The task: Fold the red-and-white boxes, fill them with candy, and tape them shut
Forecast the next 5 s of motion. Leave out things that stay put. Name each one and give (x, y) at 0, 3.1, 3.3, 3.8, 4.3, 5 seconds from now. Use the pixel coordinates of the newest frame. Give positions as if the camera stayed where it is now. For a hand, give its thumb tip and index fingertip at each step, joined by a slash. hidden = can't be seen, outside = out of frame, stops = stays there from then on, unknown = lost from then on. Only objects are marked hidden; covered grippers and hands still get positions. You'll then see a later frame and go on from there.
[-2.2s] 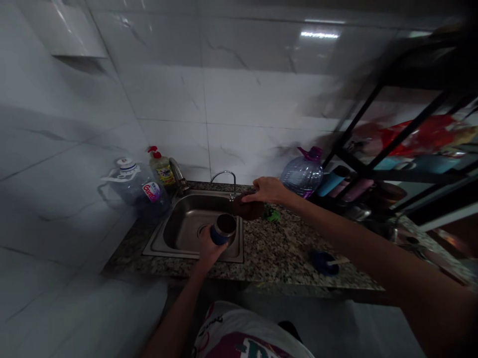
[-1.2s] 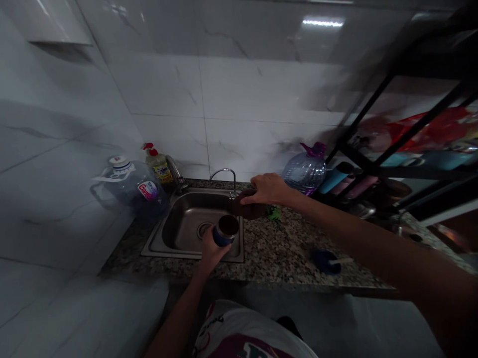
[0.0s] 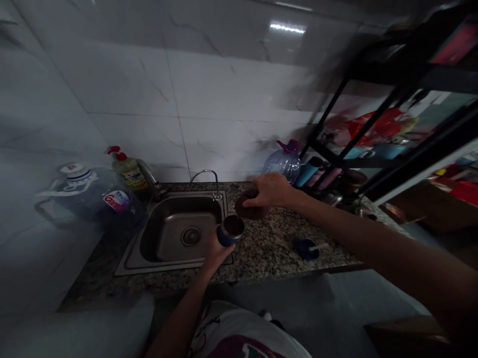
blue steel-rimmed cup: (231, 230) hidden (267, 238) (274, 239) (278, 239) (279, 239)
brown clay teapot: (251, 205) (291, 215) (297, 216) (305, 218) stops
right hand: (243, 204)/(255, 188) (287, 216)/(296, 201) (292, 218)/(302, 204) (301, 221)/(311, 206) (306, 223)/(315, 208) (307, 220)/(313, 206)

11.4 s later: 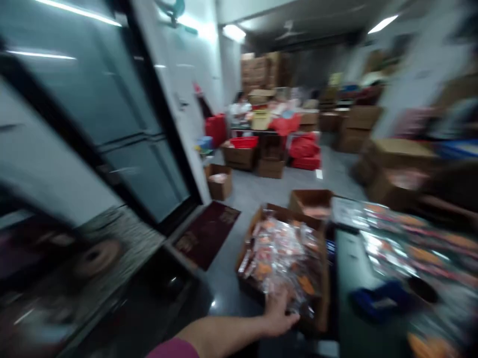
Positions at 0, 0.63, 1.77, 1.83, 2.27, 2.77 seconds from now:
steel kettle with pink handle: hidden (31, 331) (54, 312) (60, 309) (76, 271) (72, 275)
left hand: (299, 321)/(291, 289) outside outside outside outside outside

